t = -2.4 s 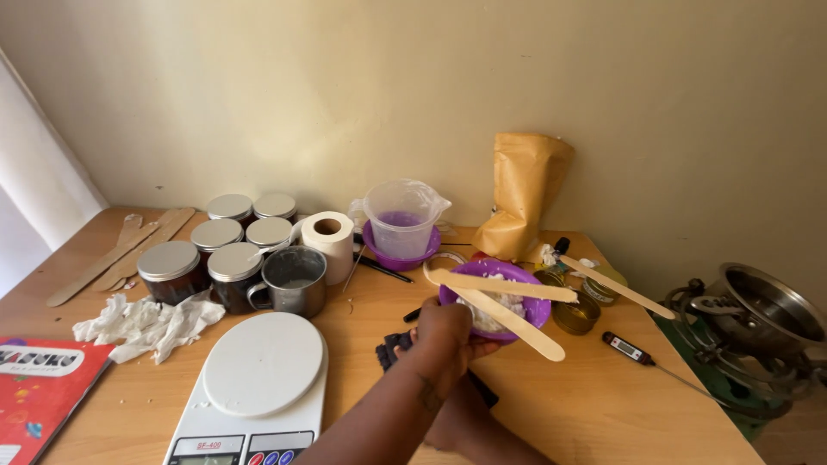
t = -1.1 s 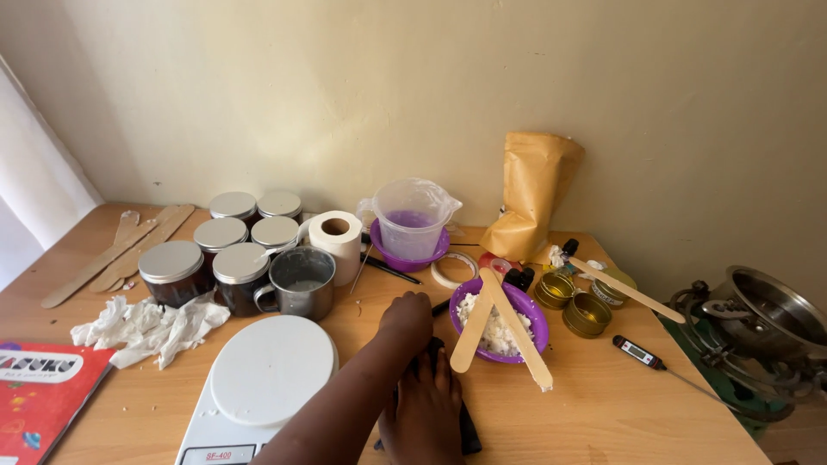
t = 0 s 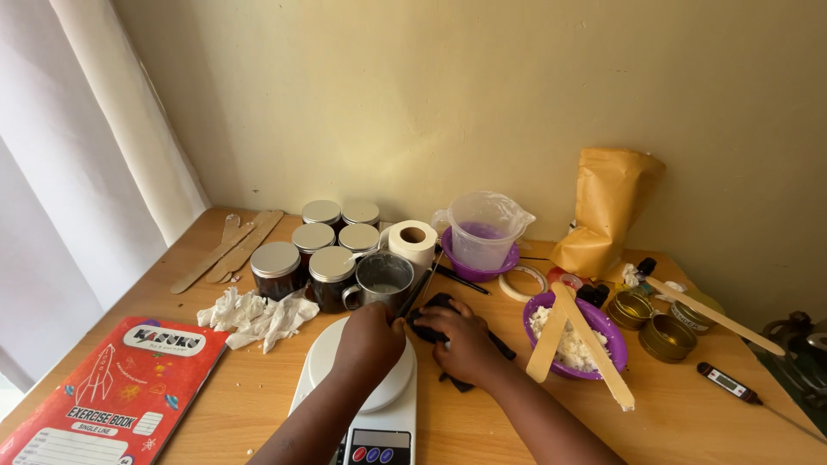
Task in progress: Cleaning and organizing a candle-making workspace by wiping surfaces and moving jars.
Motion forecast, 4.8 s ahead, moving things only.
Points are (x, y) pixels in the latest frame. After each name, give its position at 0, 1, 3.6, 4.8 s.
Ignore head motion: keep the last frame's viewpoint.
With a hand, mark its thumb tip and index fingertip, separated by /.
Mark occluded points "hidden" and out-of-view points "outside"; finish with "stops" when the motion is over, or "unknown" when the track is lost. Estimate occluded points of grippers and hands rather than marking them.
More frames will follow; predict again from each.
dark cloth: (455, 336) (478, 415) hidden (350, 416)
black stick: (416, 292) (470, 306) stops
white digital kitchen scale: (359, 398) (348, 395) (478, 378) (495, 368)
left hand: (398, 321)/(392, 331) (343, 406)/(286, 406) (410, 343)/(397, 375) (214, 367)/(191, 361)
right hand: (442, 343)/(414, 321) (453, 444)/(426, 401) unknown

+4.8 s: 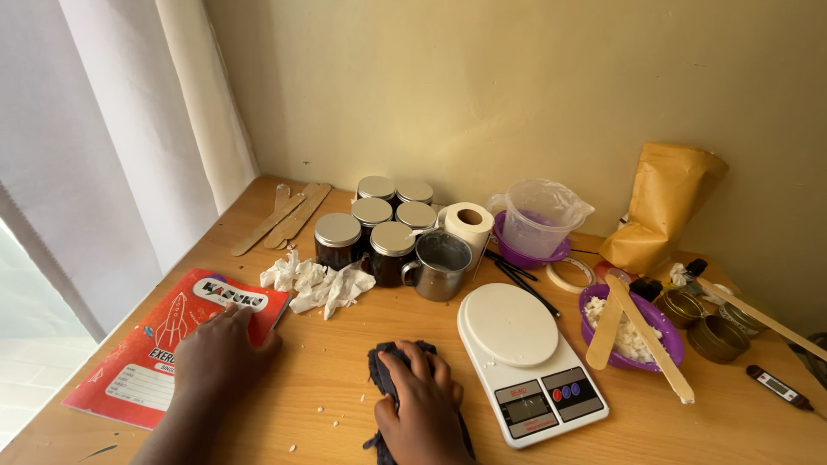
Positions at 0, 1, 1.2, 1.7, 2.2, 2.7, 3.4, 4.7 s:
dark cloth: (407, 387) (418, 359) (409, 352) (373, 361) (248, 280) (260, 207) (265, 218) (265, 218)
left hand: (275, 330)/(248, 323) (268, 308)/(268, 305) (340, 308)/(354, 314) (385, 321)/(399, 322) (264, 260)/(274, 265) (277, 203)/(241, 182) (288, 267)/(284, 256) (291, 283)/(301, 264)
right hand: (387, 401)/(381, 357) (434, 324)/(396, 315) (426, 307)/(381, 302) (384, 329)/(383, 301) (371, 332)/(360, 318) (331, 342)/(322, 339) (333, 331)/(320, 317) (376, 303)/(376, 295)

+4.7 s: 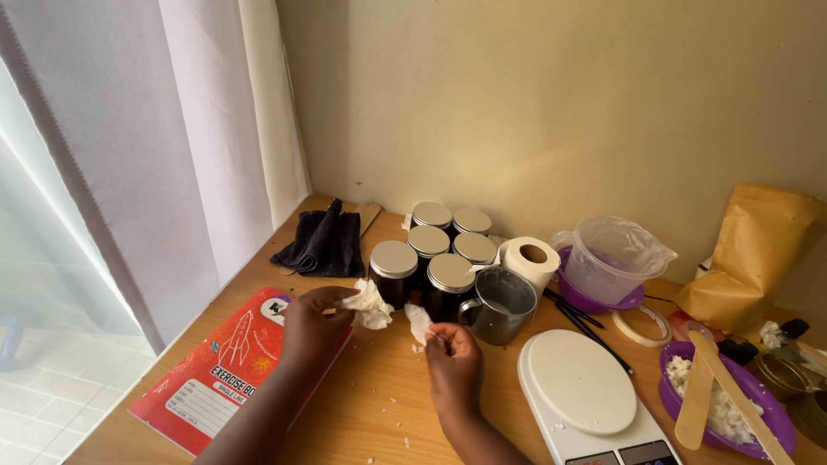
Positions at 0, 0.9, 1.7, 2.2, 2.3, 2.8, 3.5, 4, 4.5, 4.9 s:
crumpled white tissue: (368, 305) (345, 290) (387, 332) (388, 327) (380, 321) (362, 300) (369, 305) (363, 300) stops
small piece of white tissue: (419, 323) (411, 337) hidden hidden hidden (410, 348) (360, 454) (365, 382) (376, 373) (384, 366)
left hand: (347, 312)/(358, 292) (338, 297)/(334, 286) (390, 332)/(387, 322) (376, 315)/(367, 311) (370, 311)/(361, 306) (362, 301)/(352, 300) (368, 310)/(357, 307) (361, 304)/(351, 302) stops
right hand: (432, 339)/(432, 330) (425, 344)/(419, 332) (404, 344)/(405, 321) (413, 338)/(425, 311) (417, 337)/(419, 317) (429, 354)/(421, 339) (366, 425)/(379, 436) (378, 400)/(361, 392) unknown

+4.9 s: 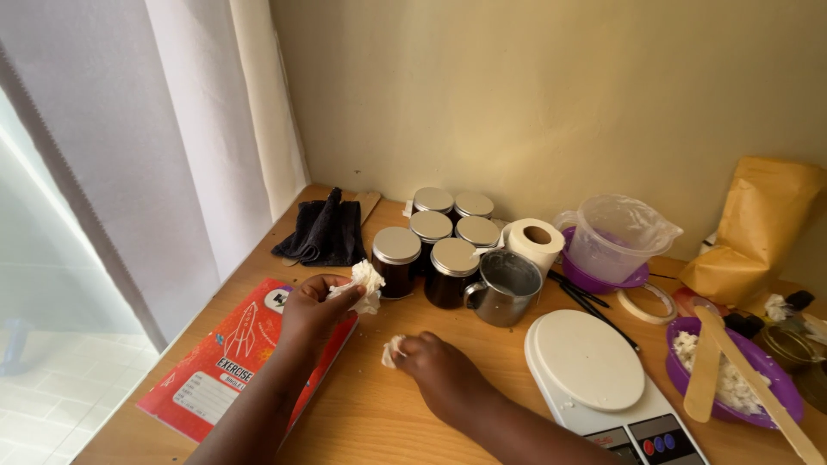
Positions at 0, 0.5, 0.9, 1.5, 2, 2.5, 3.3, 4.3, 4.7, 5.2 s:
small piece of white tissue: (393, 351) (453, 322) (404, 316) (376, 327) (396, 339) (359, 353) (417, 337) (390, 336) (382, 382) (396, 355)
left hand: (363, 287)/(353, 287) (362, 283)/(351, 283) (354, 277)/(344, 278) (353, 279)/(340, 275) (350, 276)/(341, 277) (356, 279)/(345, 280) (354, 277)/(344, 279) (357, 279)/(346, 279) (352, 279)/(341, 274) (354, 283)/(353, 283)
right hand: (404, 367)/(390, 357) (464, 335)/(452, 323) (413, 328)/(401, 315) (360, 333)/(366, 330) (407, 339)/(391, 334) (357, 359)/(353, 360) (426, 335)/(416, 337) (406, 340)/(384, 334) (401, 376)/(371, 383) (401, 353)/(395, 344)

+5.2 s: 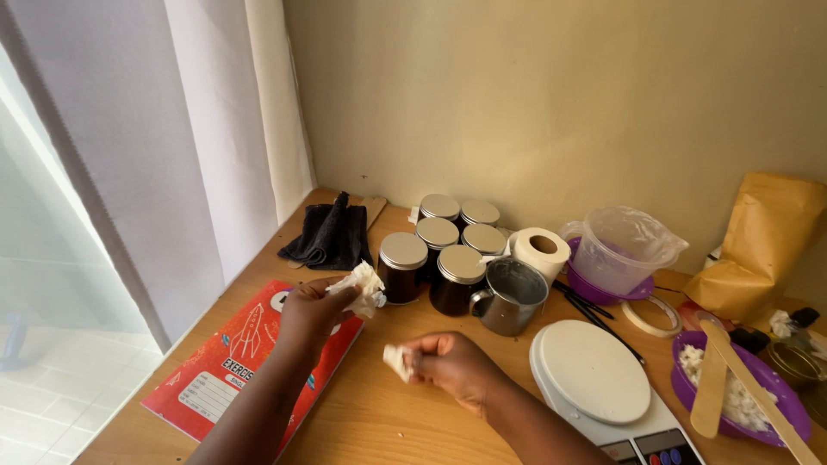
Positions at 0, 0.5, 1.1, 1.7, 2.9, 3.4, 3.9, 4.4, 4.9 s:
red exercise book: (252, 367) (252, 367) (252, 367) (252, 367) (252, 367) (252, 367) (283, 384) stops
crumpled white tissue: (363, 287) (362, 284) (365, 291) (378, 288) (321, 269) stops
small piece of white tissue: (398, 362) hidden hidden hidden (357, 292) (376, 324) (397, 361) (405, 403) (406, 453)
candle wick with metal tab: hidden hidden hidden hidden hidden hidden (403, 324) (402, 345) (402, 345)
left hand: (359, 288)/(358, 288) (371, 292)/(374, 291) (364, 296)/(366, 286) (385, 300)/(390, 301) (322, 262)/(317, 260) (324, 259)/(318, 258) (324, 265)/(322, 258) stops
right hand: (403, 359)/(397, 350) (379, 311)/(363, 299) (387, 315)/(382, 309) (386, 305)/(375, 294) (366, 295)/(362, 294) (358, 309)/(353, 314) (413, 355)/(394, 360) (407, 397)/(395, 392) outside

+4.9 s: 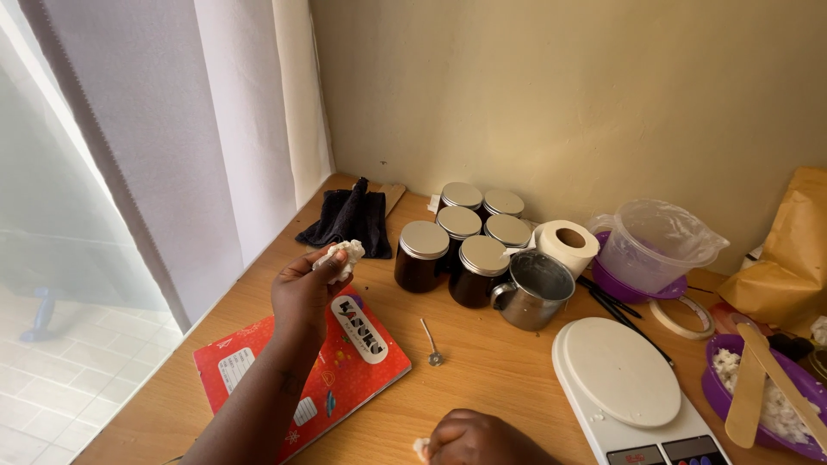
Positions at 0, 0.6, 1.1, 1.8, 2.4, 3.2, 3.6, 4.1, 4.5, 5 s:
crumpled white tissue: (341, 258) (344, 259) (398, 297) (422, 333) (427, 334) (413, 305) (429, 299) (396, 299) (412, 302) (412, 302)
small piece of white tissue: (423, 448) (418, 379) (434, 367) hidden hidden hidden hidden hidden hidden hidden
left hand: (344, 254)/(341, 248) (348, 255)/(345, 249) (395, 295)/(402, 290) (423, 327)/(423, 320) (426, 336)/(419, 324) (398, 325)/(391, 308) (381, 310)/(388, 282) (365, 297)/(369, 274) (372, 293)/(374, 272) (375, 289)/(374, 272)
right hand: outside (440, 396)/(416, 382) (440, 374)/(434, 365) (413, 354)/(407, 308) (425, 340)/(430, 321) (426, 321)/(421, 305) (438, 315)/(435, 303) (411, 310)/(402, 309) (472, 296)/(451, 284) (558, 238)/(562, 228)

